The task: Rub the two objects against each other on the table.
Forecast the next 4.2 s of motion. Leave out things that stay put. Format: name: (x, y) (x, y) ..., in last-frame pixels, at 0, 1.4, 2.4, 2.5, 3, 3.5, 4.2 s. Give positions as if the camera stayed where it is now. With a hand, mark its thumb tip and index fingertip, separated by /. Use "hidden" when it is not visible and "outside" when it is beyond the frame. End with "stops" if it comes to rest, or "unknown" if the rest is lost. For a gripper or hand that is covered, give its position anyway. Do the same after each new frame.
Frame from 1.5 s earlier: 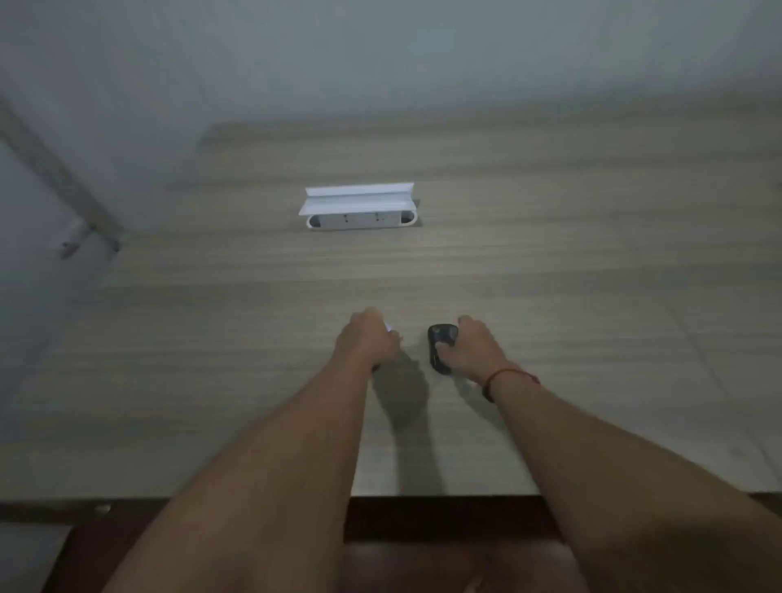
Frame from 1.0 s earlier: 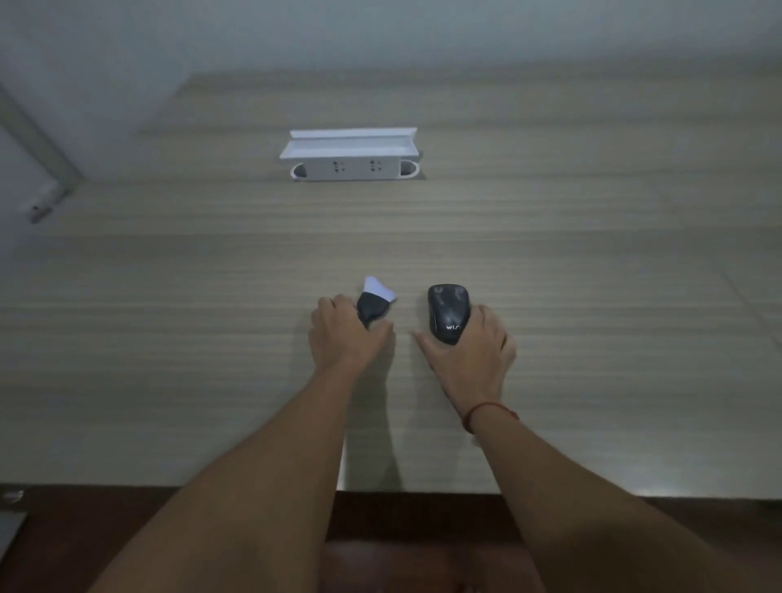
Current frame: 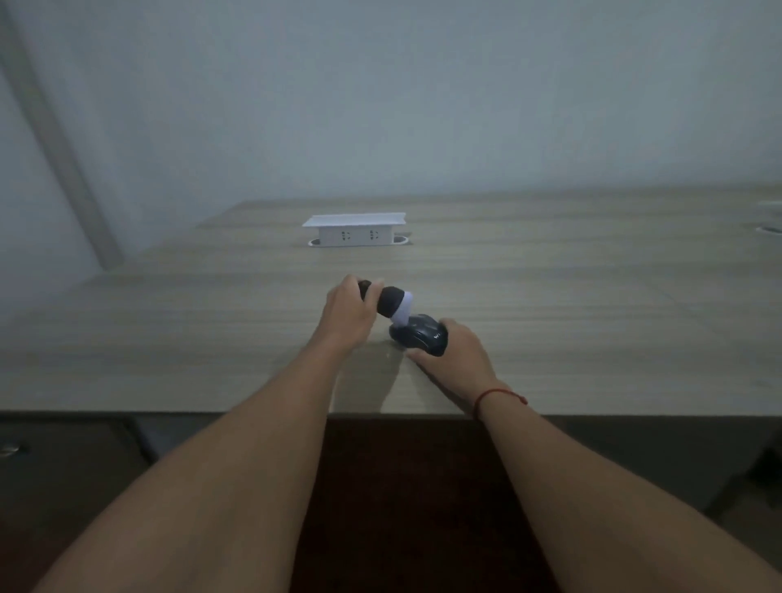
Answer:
black brush with white bristles: (389, 300) (429, 304) (380, 304) (395, 309) (389, 309) (390, 305) (409, 306)
left hand: (377, 279)/(366, 293) (415, 275)/(405, 296) (363, 287)/(367, 313) (376, 292)/(379, 316) (371, 296)/(366, 310) (374, 283)/(379, 308) (398, 279)/(390, 296)
right hand: (401, 356)/(423, 337) (406, 350)/(427, 338) (421, 348)/(435, 326) (417, 350)/(431, 329) (415, 344)/(433, 321) (413, 343)/(446, 315) (408, 347)/(440, 332)

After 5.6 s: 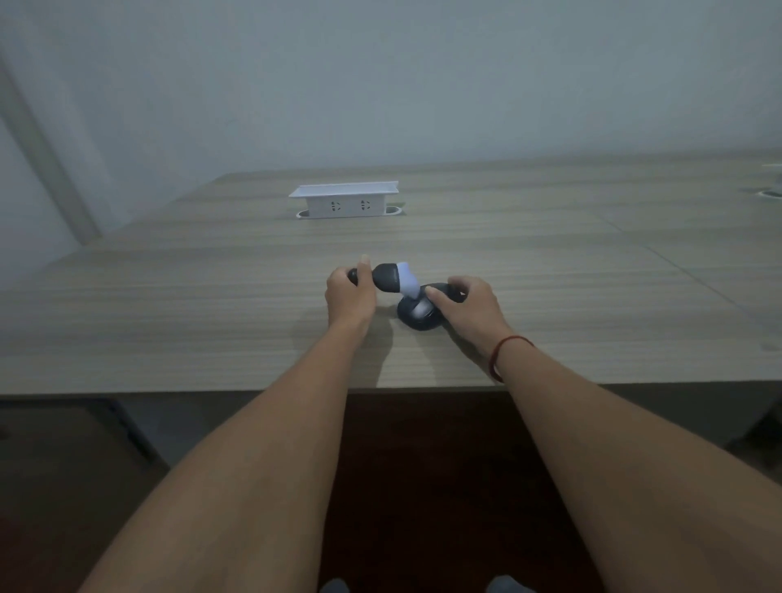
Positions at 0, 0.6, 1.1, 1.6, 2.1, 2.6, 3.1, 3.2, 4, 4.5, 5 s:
black brush with white bristles: (385, 278) (400, 298) (387, 288) (383, 271) (396, 277) (400, 290) (375, 291) (367, 290) (362, 279) (377, 293) (388, 293)
left hand: (363, 254)/(369, 284) (376, 269)/(373, 285) (361, 259)/(363, 276) (354, 244)/(360, 264) (369, 253)/(370, 275) (372, 257)/(373, 275) (345, 275)/(347, 290) (334, 272)/(337, 288) (327, 252)/(337, 274) (346, 261)/(354, 283) (357, 272)/(362, 288)
right hand: (426, 289)/(443, 285) (439, 290)/(440, 279) (438, 290)/(434, 280) (404, 306)/(442, 286) (413, 323)/(426, 285) (416, 332)/(425, 287) (412, 326)/(427, 288) (413, 326)/(428, 287) (422, 282)/(442, 290) (430, 298)/(422, 271) (401, 323)/(424, 291)

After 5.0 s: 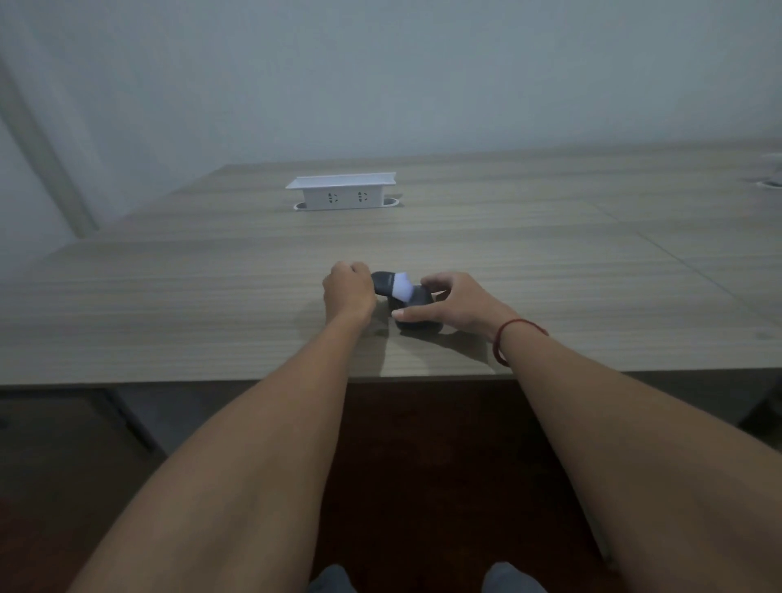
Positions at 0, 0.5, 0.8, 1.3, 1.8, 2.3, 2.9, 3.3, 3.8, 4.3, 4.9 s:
black brush with white bristles: (382, 284) (373, 281) (376, 286) (383, 276) (366, 279) (389, 269) (379, 260) (364, 265) (361, 269) (368, 259) (367, 275)
black computer mouse: (417, 304) (415, 305) (417, 305) (421, 299) (414, 298) (431, 283) (423, 283) (418, 293) (403, 301) (396, 306) (389, 310)
left hand: (351, 263)/(357, 279) (348, 247)/(353, 273) (350, 248)/(352, 270) (356, 244)/(351, 262) (344, 254)/(338, 269) (363, 241)/(367, 262) (354, 226)/(355, 246) (337, 236)/(341, 256) (330, 239)/(335, 259) (338, 235)/(345, 250) (338, 253)/(341, 268)
right hand: (395, 313)/(419, 282) (400, 336)/(421, 283) (393, 336)/(414, 290) (388, 310)/(410, 302) (385, 321)/(418, 289) (417, 282)/(419, 278) (413, 288)/(419, 283) (410, 304)/(415, 276) (380, 319)/(413, 296) (393, 321)/(406, 296) (375, 302)/(412, 283)

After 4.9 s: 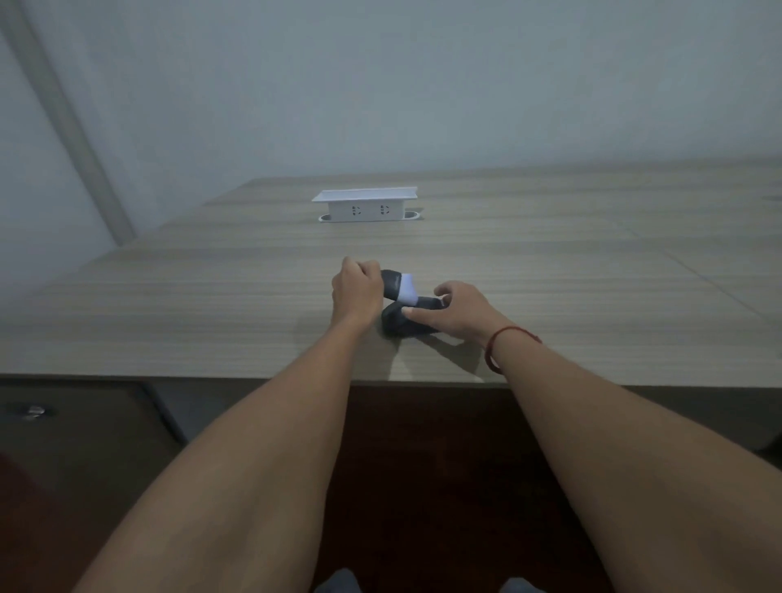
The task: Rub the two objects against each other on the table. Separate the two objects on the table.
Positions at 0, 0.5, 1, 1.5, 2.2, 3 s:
black brush with white bristles: (391, 284) (396, 292) (409, 298) (406, 297) (393, 300) (392, 295)
black computer mouse: (411, 318) (435, 314) (448, 311) (449, 316) (451, 316) (436, 305)
left hand: (364, 262)/(366, 276) (373, 263)/(376, 280) (382, 267)/(385, 284) (378, 268)/(376, 284) (389, 297)/(370, 311) (390, 297)/(376, 293)
right hand: (399, 309)/(434, 292) (426, 301)/(461, 281) (448, 292)/(441, 278) (435, 302)/(440, 282) (459, 300)/(457, 277) (421, 289)/(449, 286)

